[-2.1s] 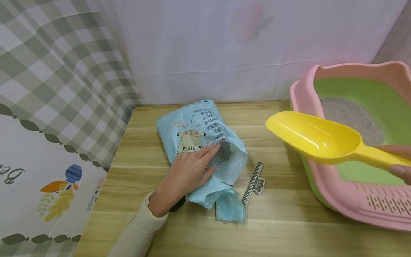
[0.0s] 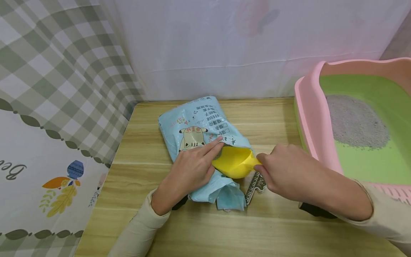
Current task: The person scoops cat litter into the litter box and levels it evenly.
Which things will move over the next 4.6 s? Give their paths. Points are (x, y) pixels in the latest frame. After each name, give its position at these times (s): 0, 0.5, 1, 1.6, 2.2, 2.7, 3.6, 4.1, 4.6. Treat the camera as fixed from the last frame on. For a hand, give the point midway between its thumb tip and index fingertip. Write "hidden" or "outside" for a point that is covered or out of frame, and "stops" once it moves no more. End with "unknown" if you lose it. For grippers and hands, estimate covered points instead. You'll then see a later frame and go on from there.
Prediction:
yellow plastic scoop: (240, 163) (236, 160) (235, 158) (236, 160) (246, 169) (254, 173) (266, 180) (272, 182) (288, 172)
right hand: (260, 173) (250, 172) (249, 168) (252, 169) (269, 187) (282, 196) (301, 206) (311, 211) (333, 207)

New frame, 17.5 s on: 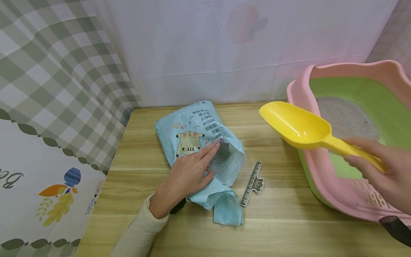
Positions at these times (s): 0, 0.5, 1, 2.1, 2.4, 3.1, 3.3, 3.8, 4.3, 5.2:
yellow plastic scoop: (310, 131) (289, 130) (278, 140) (274, 145) (275, 145) (274, 145) (275, 145) (276, 145) (277, 145) (282, 144)
left hand: (213, 159) (213, 159) (213, 159) (214, 160) (214, 160) (214, 159) (214, 159) (214, 160) (216, 162) (193, 189)
right hand: (346, 147) (311, 156) (293, 165) (285, 169) (282, 175) (276, 180) (275, 180) (275, 179) (275, 179) (243, 152)

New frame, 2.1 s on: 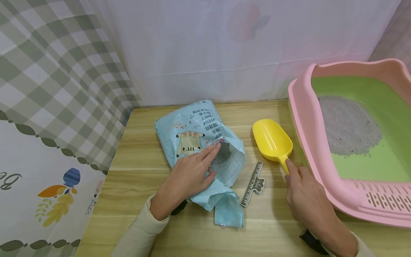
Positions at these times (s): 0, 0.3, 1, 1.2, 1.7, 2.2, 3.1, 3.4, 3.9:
left hand: (214, 160) (214, 160) (215, 159) (215, 160) (215, 160) (217, 163) (193, 190) (194, 178) (189, 182)
right hand: (286, 169) (284, 175) (277, 181) (276, 181) (276, 179) (276, 180) (244, 152) (235, 147) (245, 147)

